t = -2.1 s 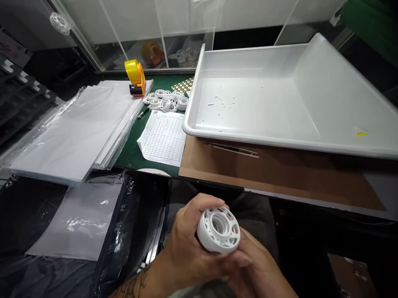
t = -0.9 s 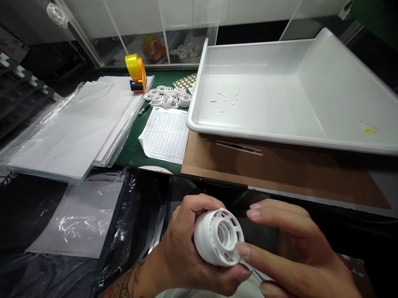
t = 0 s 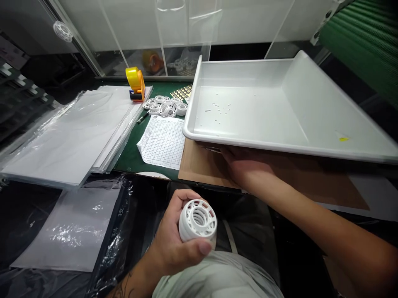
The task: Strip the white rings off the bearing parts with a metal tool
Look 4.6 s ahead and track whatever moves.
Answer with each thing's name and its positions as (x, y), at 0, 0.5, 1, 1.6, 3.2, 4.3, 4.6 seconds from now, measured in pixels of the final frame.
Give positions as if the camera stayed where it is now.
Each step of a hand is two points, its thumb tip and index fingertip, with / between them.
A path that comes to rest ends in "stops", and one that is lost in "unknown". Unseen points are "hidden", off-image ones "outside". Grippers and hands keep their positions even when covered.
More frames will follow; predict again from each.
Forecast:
thin metal tool: (218, 151) (219, 169) (222, 232) (225, 241) hidden (280, 252) (257, 252)
stack of four white bearing rings: (198, 220) (186, 218) (199, 232) (204, 240) hidden (256, 230) (233, 232)
stack of three white bearing rings: hidden hidden hidden hidden (215, 245) (216, 241) (209, 232)
left hand: (209, 250)/(199, 202) (182, 236)/(197, 198) (231, 278)/(201, 212) (238, 289)/(205, 218) outside/(231, 211) outside/(226, 195) (226, 277)/(226, 200)
right hand: (232, 162)/(221, 146) (225, 174)/(215, 160) (232, 243)/(208, 210) (232, 246)/(209, 213) unknown

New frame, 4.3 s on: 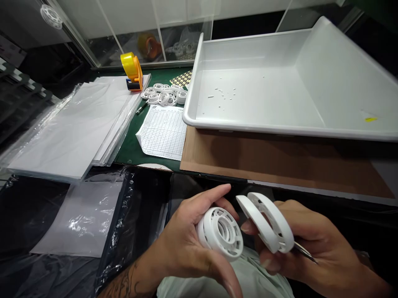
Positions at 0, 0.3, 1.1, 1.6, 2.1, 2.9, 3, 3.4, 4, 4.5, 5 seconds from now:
thin metal tool: (302, 250) (268, 246) (301, 236) (287, 229) (292, 226) (297, 205) (260, 254) (248, 237) (242, 236) (244, 236) (263, 246)
stack of four white bearing rings: (266, 222) (238, 224) (262, 207) (254, 204) (258, 204) (252, 155) stops
stack of three white bearing rings: (219, 233) (212, 224) (214, 231) (211, 229) (212, 232) (202, 219) (214, 224) (219, 211) (222, 230) (225, 238) (226, 236)
left hand: outside/(230, 185) (231, 271)/(230, 190) (193, 208)/(227, 186) (195, 206)/(220, 181) (187, 206)/(223, 180) (196, 181)/(208, 179) (213, 186)/(219, 180) (209, 195)/(221, 190) (217, 199)/(229, 197) (223, 203)/(235, 201) (223, 207)/(233, 204)
right hand: (259, 253)/(250, 248) (237, 258)/(245, 260) (257, 242)/(247, 237) (238, 247)/(236, 235) (250, 253)/(254, 239) (253, 201)/(249, 175) (233, 244)/(220, 217) (217, 231)/(221, 232) (245, 234)/(220, 199) (245, 244)/(223, 214) (238, 234)/(220, 210)

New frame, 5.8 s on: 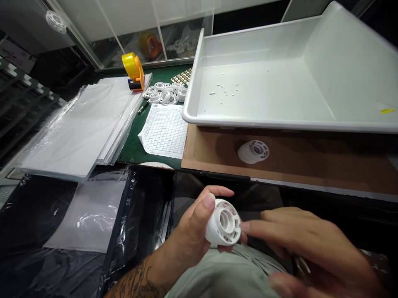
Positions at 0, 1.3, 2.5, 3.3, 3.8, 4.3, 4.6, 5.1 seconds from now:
thin metal tool: (301, 264) (252, 226) (323, 241) (303, 239) (307, 248) (264, 245) (303, 230) outside
stack of three white bearing rings: (223, 223) (223, 223) (221, 217) (265, 208) (264, 213) (236, 219) (268, 210) (346, 213)
left hand: (211, 191)/(230, 198) (242, 262)/(230, 200) (206, 219)/(232, 197) (200, 232)/(229, 179) (209, 235)/(229, 180) (249, 226)/(254, 201) (258, 185)/(254, 199) outside/(351, 232)
right hand: (266, 282)/(238, 232) (242, 227)/(221, 194) (268, 227)/(262, 215) (261, 233)/(261, 230) (244, 245)/(241, 227) (238, 237)/(256, 247) (271, 213)/(272, 194) (350, 209)/(338, 189)

